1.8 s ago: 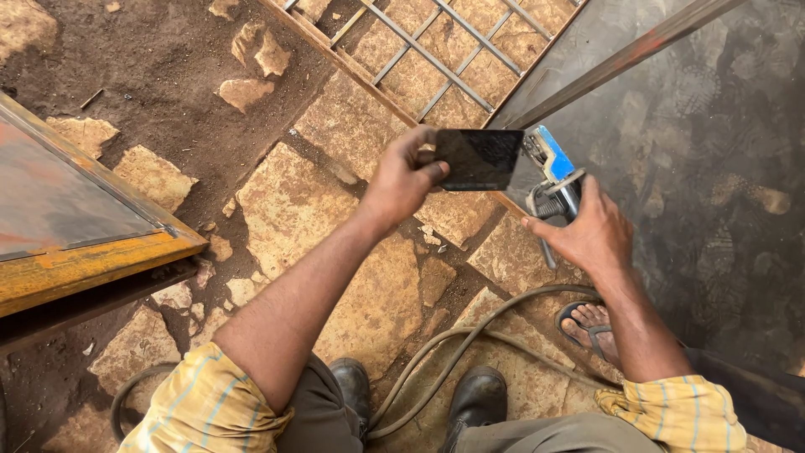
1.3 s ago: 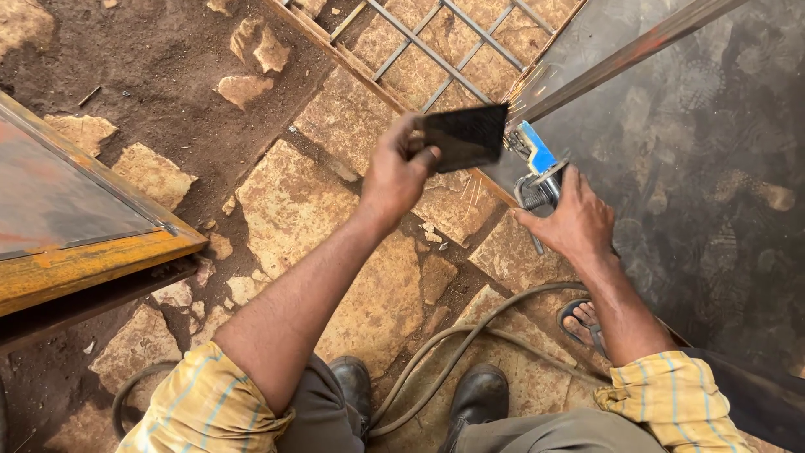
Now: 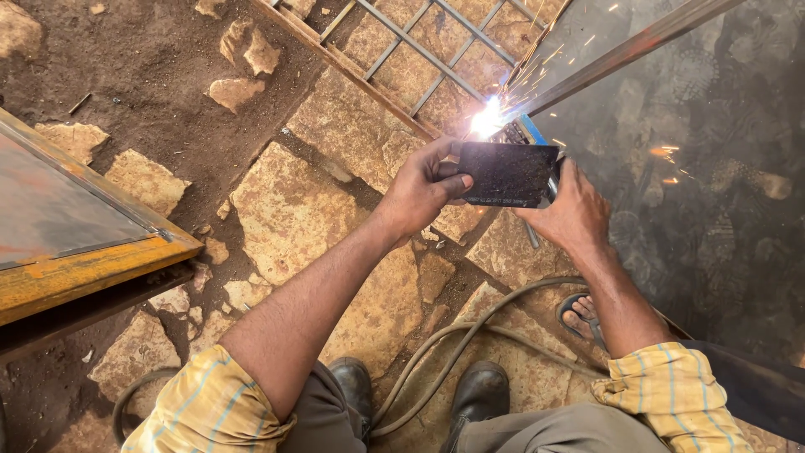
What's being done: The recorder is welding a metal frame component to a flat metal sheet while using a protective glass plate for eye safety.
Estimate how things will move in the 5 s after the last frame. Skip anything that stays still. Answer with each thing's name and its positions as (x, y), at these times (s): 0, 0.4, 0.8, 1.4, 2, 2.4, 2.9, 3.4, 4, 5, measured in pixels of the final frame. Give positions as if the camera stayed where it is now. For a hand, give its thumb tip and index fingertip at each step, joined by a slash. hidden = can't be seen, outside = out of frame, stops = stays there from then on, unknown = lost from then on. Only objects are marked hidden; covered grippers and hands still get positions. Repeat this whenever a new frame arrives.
dark welding glass plate: (506, 175) (506, 175) (507, 175) (506, 173) (505, 173) (505, 174) (502, 178) (492, 206) (534, 235) hidden
blue and black electrode holder with rod and cable: (541, 148) (538, 145) (539, 145) (537, 142) (537, 142) (538, 143) (532, 144) (562, 166) (505, 117) hidden
left hand: (466, 178)/(478, 155) (467, 179)/(478, 154) (468, 178)/(477, 155) (468, 176)/(479, 152) (467, 176)/(477, 154) (468, 178)/(477, 155) (467, 182)/(474, 147) (466, 181)/(467, 184) (498, 183)/(503, 194) unknown
right hand: (512, 205)/(560, 169) (512, 206)/(563, 166) (510, 204)/(557, 168) (515, 207)/(561, 166) (513, 205)/(558, 166) (512, 208)/(561, 162) (509, 199)/(557, 165) (530, 200)/(560, 167) (530, 129)/(485, 144) unknown

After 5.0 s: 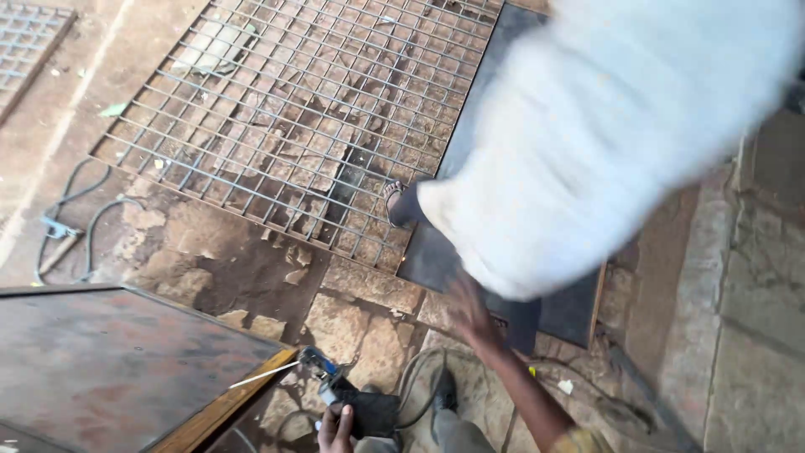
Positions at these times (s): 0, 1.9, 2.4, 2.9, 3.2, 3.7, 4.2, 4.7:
dark welding glass plate: (370, 414) (705, 209) (785, 125) outside outside outside outside outside
blue and black electrode holder with rod and cable: (330, 381) (686, 176) (756, 89) outside outside outside outside outside
left hand: (348, 406)/(348, 406) (698, 195)/(691, 203) (778, 113)/(768, 119) outside outside outside outside outside

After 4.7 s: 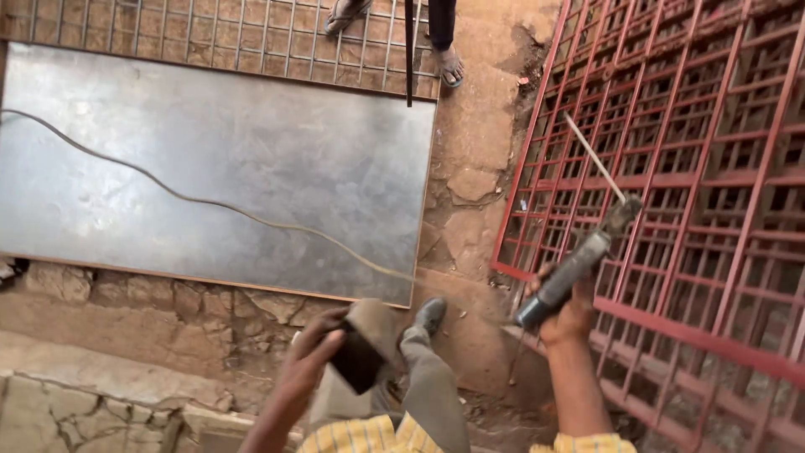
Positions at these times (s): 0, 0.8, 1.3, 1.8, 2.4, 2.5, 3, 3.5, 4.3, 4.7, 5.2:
dark welding glass plate: (356, 357) (419, 218) (415, 152) (395, 110) (392, 109) (391, 115) (378, 135) (379, 139) (379, 137) (388, 137) (426, 139)
blue and black electrode holder with rod and cable: (576, 264) (538, 116) (471, 114) (452, 115) (483, 114) (473, 119) (452, 123) (444, 127) stops
left hand: (337, 338)/(341, 323) (396, 206)/(400, 205) (404, 157)/(402, 158) (390, 119)/(386, 115) (387, 122)/(382, 119) (386, 125)/(381, 122) (374, 147)/(368, 144) (373, 148)/(369, 145) (374, 145)/(370, 142) (382, 144)/(379, 141) (414, 144)/(413, 138)
right hand: (585, 274)/(557, 266) (535, 125)/(556, 95) (476, 130)/(479, 100) (456, 128)/(458, 104) (483, 127)/(495, 104) (473, 132)/(482, 107) (454, 138)/(459, 112) (448, 141)/(450, 116) (448, 140)/(452, 121) (447, 135)/(450, 118) (456, 130)/(455, 119)

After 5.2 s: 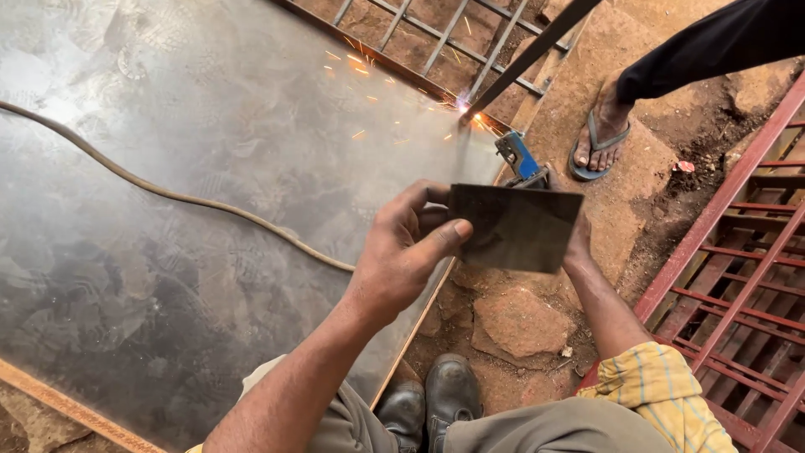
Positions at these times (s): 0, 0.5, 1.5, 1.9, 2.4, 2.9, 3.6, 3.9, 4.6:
dark welding glass plate: (513, 228) (517, 218) (519, 218) (511, 217) (497, 220) (485, 224) (315, 206) (327, 311) (290, 285)
blue and black electrode holder with rod and cable: (528, 174) (524, 172) (524, 170) (514, 166) (511, 165) (505, 159) (586, 172) (568, 168) (556, 173)
left hand: (466, 226)/(468, 202) (471, 218)/(472, 197) (476, 218)/(472, 195) (470, 218)/(467, 197) (458, 220)/(453, 198) (442, 222)/(437, 200) (279, 237)/(265, 214) (277, 337)/(267, 313) (250, 314)/(237, 294)
right hand: (547, 203)/(552, 178) (537, 208)/(552, 173) (538, 212)/(552, 169) (532, 207)/(547, 171) (519, 208)/(540, 169) (518, 206)/(533, 173) (589, 209)/(619, 149) (566, 200)/(590, 143) (555, 205)/(575, 149)

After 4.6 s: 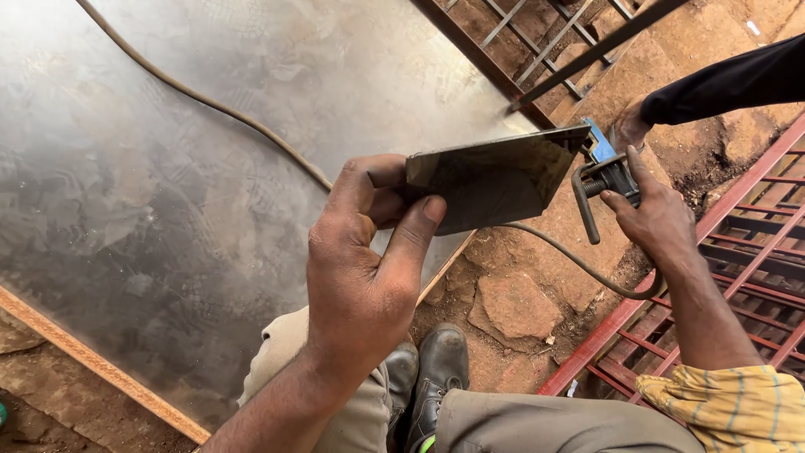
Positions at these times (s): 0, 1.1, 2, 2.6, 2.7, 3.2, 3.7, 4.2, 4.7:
dark welding glass plate: (493, 179) (502, 178) (498, 173) (499, 172) (495, 171) (525, 223) (589, 278) (586, 269) (601, 282)
blue and black electrode holder with rod and cable: (609, 170) (613, 174) (605, 173) (606, 172) (605, 171) (591, 167) (570, 164) (577, 158) (576, 156)
left hand: (435, 202)/(424, 181) (443, 197)/(436, 175) (441, 192)/(434, 168) (441, 189)/(432, 169) (439, 190)/(430, 169) (477, 226)/(479, 208) (527, 270)/(527, 243) (527, 259)/(528, 232) (541, 274)/(545, 243)
right hand: (603, 199)/(631, 151) (604, 200)/(634, 152) (598, 200)/(627, 151) (599, 200)/(626, 150) (600, 199)/(627, 150) (587, 200)/(613, 148) (579, 193)/(586, 143) (585, 183)/(593, 134) (585, 182)/(592, 136)

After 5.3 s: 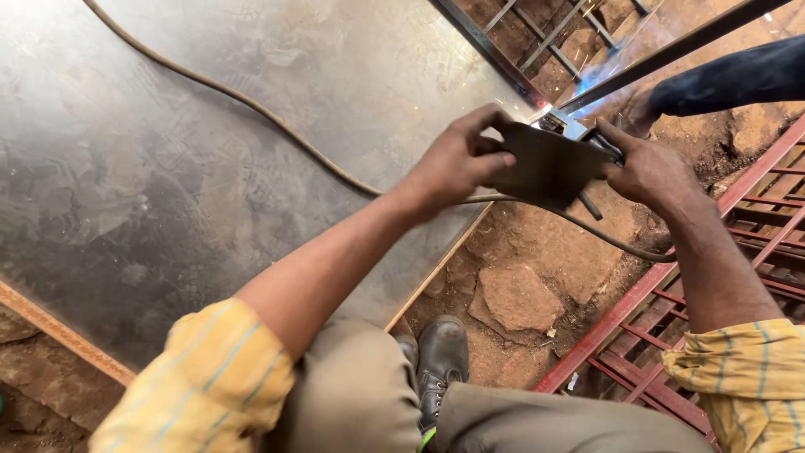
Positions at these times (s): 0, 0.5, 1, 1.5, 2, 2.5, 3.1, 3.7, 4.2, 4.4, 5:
dark welding glass plate: (548, 166) (560, 179) (555, 174) (517, 180) (458, 236) (471, 198) (484, 162) (481, 161) (483, 161) (484, 163) (522, 219)
blue and black electrode holder with rod and cable: (589, 140) (591, 139) (588, 141) (588, 151) (717, 255) (645, 203) (622, 184) (611, 183) (602, 190) (592, 194) (561, 181)
left hand: (513, 164)/(514, 140) (530, 177)/(530, 158) (525, 173)/(525, 156) (489, 174)/(489, 161) (446, 229)/(448, 215) (448, 193)/(449, 179) (456, 164)/(455, 151) (455, 165)/(453, 151) (456, 164)/(452, 151) (455, 166)/(450, 152) (490, 211)/(493, 193)
right hand: (594, 170)/(603, 120) (612, 167)/(609, 121) (593, 167)/(607, 123) (592, 178)/(609, 134) (728, 245)/(726, 224) (631, 230)/(657, 198) (605, 213)/(643, 181) (597, 218)/(627, 189) (588, 223)/(627, 181) (573, 229)/(605, 198) (542, 232)/(584, 176)

